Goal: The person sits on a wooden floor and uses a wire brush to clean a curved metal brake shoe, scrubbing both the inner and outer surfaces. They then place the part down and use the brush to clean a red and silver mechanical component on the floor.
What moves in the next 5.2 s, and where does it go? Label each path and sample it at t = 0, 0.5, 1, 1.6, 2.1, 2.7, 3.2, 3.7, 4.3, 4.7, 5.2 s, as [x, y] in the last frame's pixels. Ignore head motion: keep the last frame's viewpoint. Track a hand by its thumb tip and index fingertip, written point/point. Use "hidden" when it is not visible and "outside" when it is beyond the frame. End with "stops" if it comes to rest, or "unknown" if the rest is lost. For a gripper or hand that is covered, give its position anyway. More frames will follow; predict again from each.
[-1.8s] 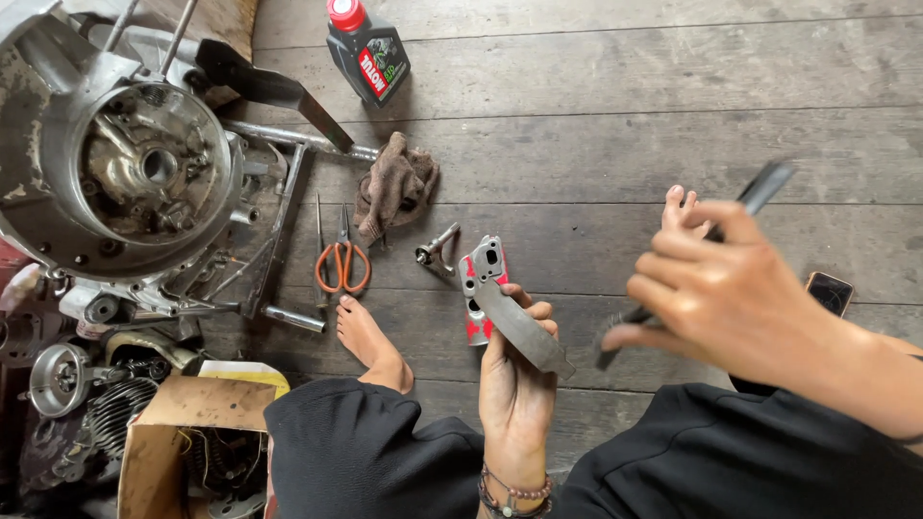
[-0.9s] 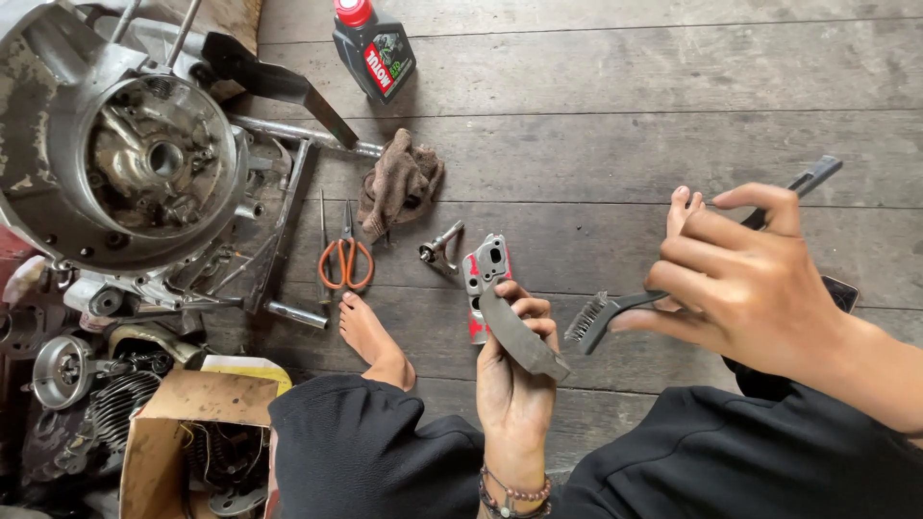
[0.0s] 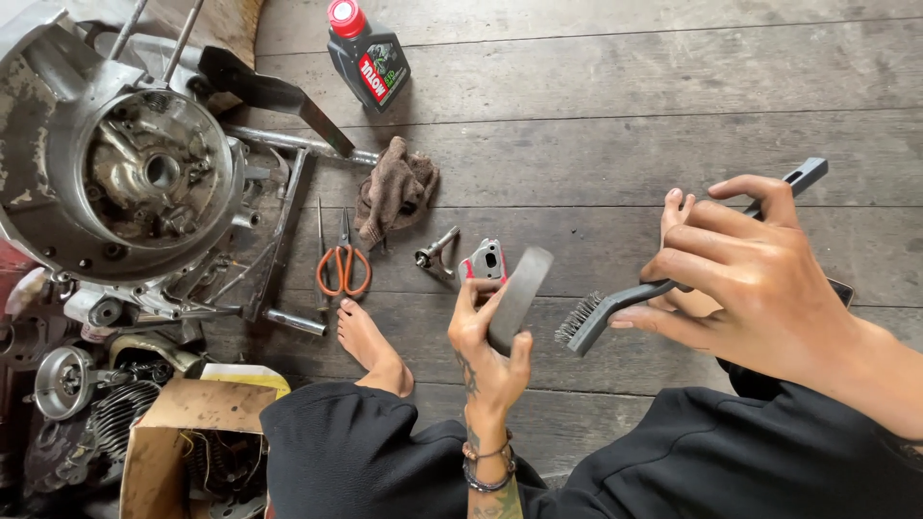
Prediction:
black wire brush: [695, 264] [683, 260] [634, 307] [626, 320] [650, 306] [641, 328] [649, 315] [662, 295] [660, 308] [668, 287] [649, 302]
curved metal brake shoe: [518, 298] [495, 335] [492, 331] [510, 334] [505, 334] [516, 334] [521, 338] [516, 334] [512, 334] [484, 344] [507, 349]
left hand: [529, 336]/[522, 284] [469, 310]/[475, 273] [462, 306]/[469, 266] [483, 304]/[493, 272] [478, 305]/[487, 267] [492, 304]/[502, 268] [499, 305]/[511, 273] [494, 303]/[507, 269] [489, 305]/[498, 266] [463, 354]/[439, 307] [500, 368]/[481, 322]
right hand: [621, 317]/[665, 283] [628, 304]/[664, 278] [589, 374]/[624, 330] [585, 393]/[632, 353] [591, 374]/[646, 335] [591, 413]/[637, 364] [596, 389]/[639, 343] [609, 365]/[665, 320] [594, 374]/[643, 337] [620, 342]/[665, 308] [598, 368]/[642, 325]

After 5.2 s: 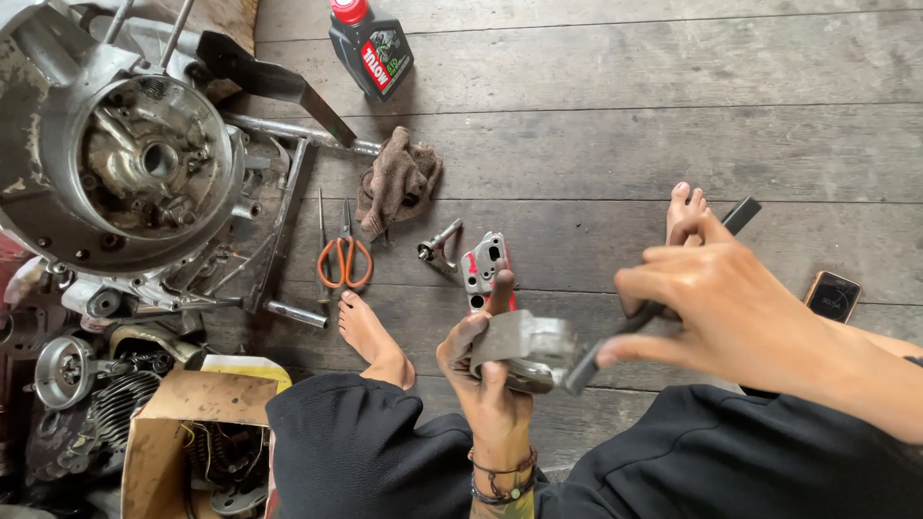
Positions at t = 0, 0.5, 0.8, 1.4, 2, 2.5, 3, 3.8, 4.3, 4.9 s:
black wire brush: [658, 300] [681, 247] [675, 262] [660, 293] [654, 296] [651, 335] [659, 308] [656, 335] [666, 274] [692, 296]
curved metal brake shoe: [512, 349] [519, 333] [550, 349] [550, 357] [544, 349] [538, 348] [538, 351] [548, 366] stops
left hand: [505, 368]/[485, 321] [493, 301]/[512, 263] [538, 309]/[546, 276] [525, 305]/[546, 288] [527, 317]/[543, 282] [515, 307]/[535, 268] [520, 309]/[527, 269] [520, 312]/[530, 267] [539, 317]/[534, 264] [529, 317]/[526, 269]
right hand: [604, 367]/[649, 323] [644, 283]/[675, 252] [654, 284]/[657, 257] [638, 321]/[672, 302] [636, 312]/[628, 296] [632, 357]/[622, 344] [637, 322]/[638, 307] [636, 362]/[638, 351] [627, 316]/[620, 299] [639, 306]/[630, 284]

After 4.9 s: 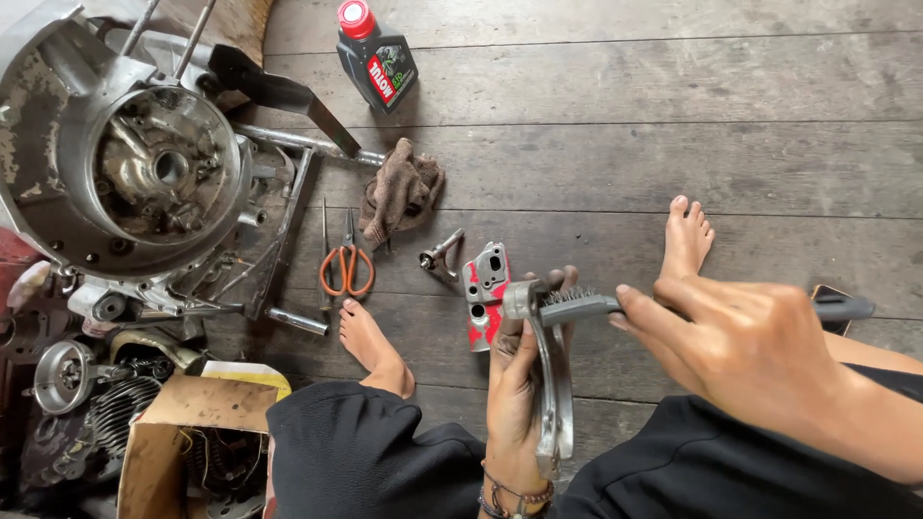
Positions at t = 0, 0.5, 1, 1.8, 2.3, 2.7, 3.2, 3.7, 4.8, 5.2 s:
black wire brush: [692, 306] [665, 343] [666, 365] [633, 270] [823, 207] [693, 157] [703, 142] [739, 176] [753, 167] [791, 130]
curved metal brake shoe: [549, 369] [533, 363] [534, 365] [498, 309] [462, 274] [467, 283] [436, 278] [491, 270] [501, 276] [532, 240]
left hand: [532, 322]/[529, 276] [509, 321]/[503, 274] [506, 320]/[505, 279] [484, 257]/[484, 228] [450, 217]/[501, 216] [446, 207]/[486, 201] [424, 215]/[465, 291] [478, 220]/[513, 267] [496, 206]/[536, 239] [544, 258]/[553, 187]
right hand: [640, 314]/[632, 292] [623, 357]/[627, 347] [618, 395]/[643, 384] [605, 293]/[587, 262] [834, 234]/[766, 188] [638, 181]/[651, 161] [566, 184]/[642, 163] [605, 191]/[671, 190] [614, 188]/[684, 180] [763, 138]/[765, 95]

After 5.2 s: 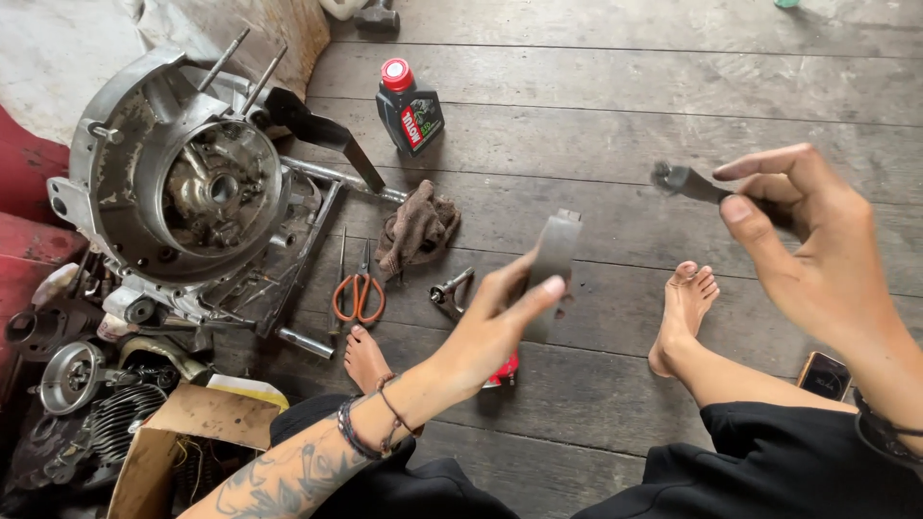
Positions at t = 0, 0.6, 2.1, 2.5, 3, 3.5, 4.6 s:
black wire brush: [750, 206] [707, 289] [707, 273] [691, 273] [615, 267] [588, 307] [569, 386]
curved metal brake shoe: [551, 274] [595, 306] [424, 363] [426, 360] [441, 354] stops
red and silver mechanical component: [502, 368] [502, 368] [502, 368] [502, 368] [475, 307] [504, 322] [502, 322]
left hand: [558, 290]/[566, 236] [565, 373]/[597, 261] [451, 353]/[437, 318] [453, 350]/[440, 318] [509, 348]/[462, 317] [512, 376]/[520, 313] [501, 365]/[515, 308]
right hand: [730, 210]/[731, 179] [673, 304]/[648, 273] [683, 279]/[673, 248] [678, 277]/[665, 247] [617, 280]/[604, 259] [587, 292]/[584, 290] [572, 382]/[567, 375]

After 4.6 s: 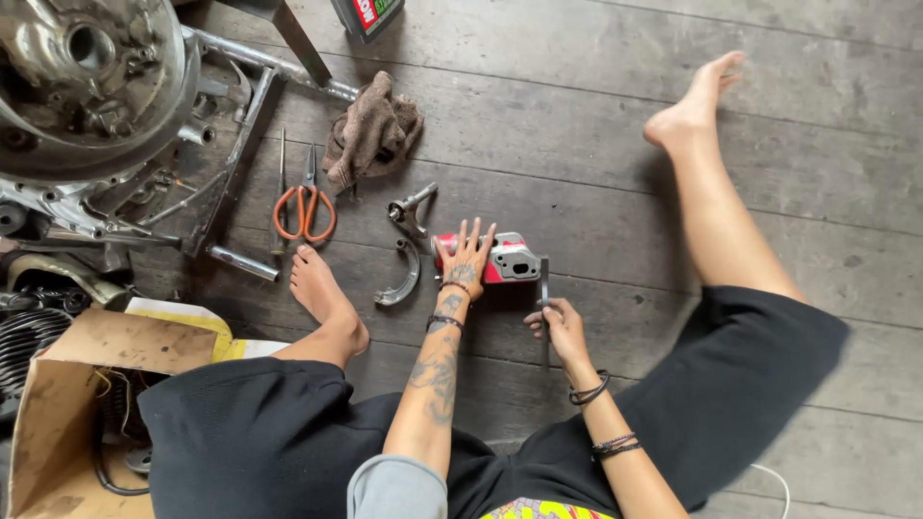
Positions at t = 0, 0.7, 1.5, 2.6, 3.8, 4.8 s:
black wire brush: [545, 311] [546, 294] [546, 302] [529, 303] [583, 291] [583, 301]
left hand: [474, 288]/[493, 227] [502, 286]/[491, 235] [503, 286]/[491, 235] [498, 290]/[490, 238] [490, 299]/[490, 238] [475, 297]/[490, 241]
right hand: [549, 308]/[543, 300] [548, 289]/[541, 295] [547, 302]/[540, 312] [521, 287]/[518, 298] [569, 292]/[575, 296] [571, 307]/[580, 305]

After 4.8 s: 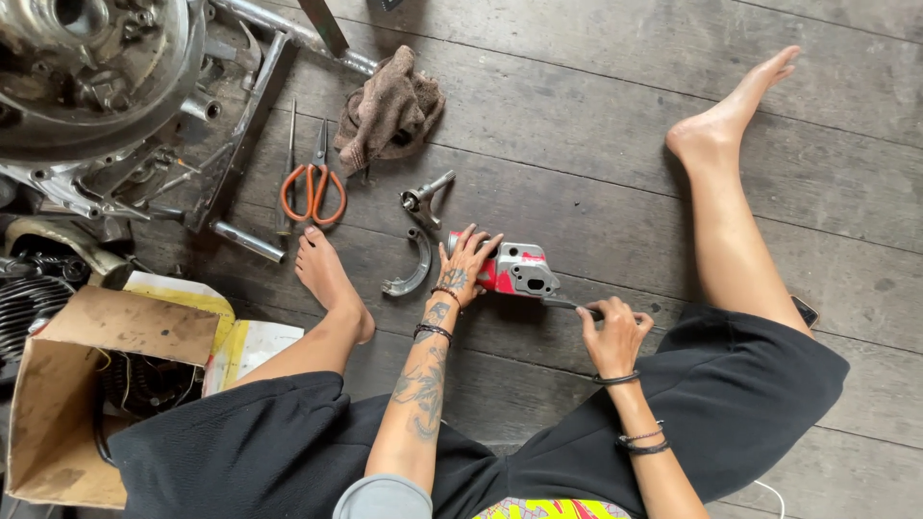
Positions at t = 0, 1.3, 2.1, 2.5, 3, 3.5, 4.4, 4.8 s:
black wire brush: [591, 308] [572, 274] [559, 277] [571, 263] [593, 293] [593, 312] [583, 324] [563, 313]
left hand: [480, 294]/[500, 238] [480, 293]/[499, 238] [502, 293]/[501, 235] stops
right hand: [579, 313]/[588, 312] [549, 272]/[558, 273] [539, 276]/[548, 277] [540, 260]/[552, 262] [573, 285]/[588, 298] [580, 303]/[592, 323] [564, 311]/[577, 324] [543, 303]/[555, 312]

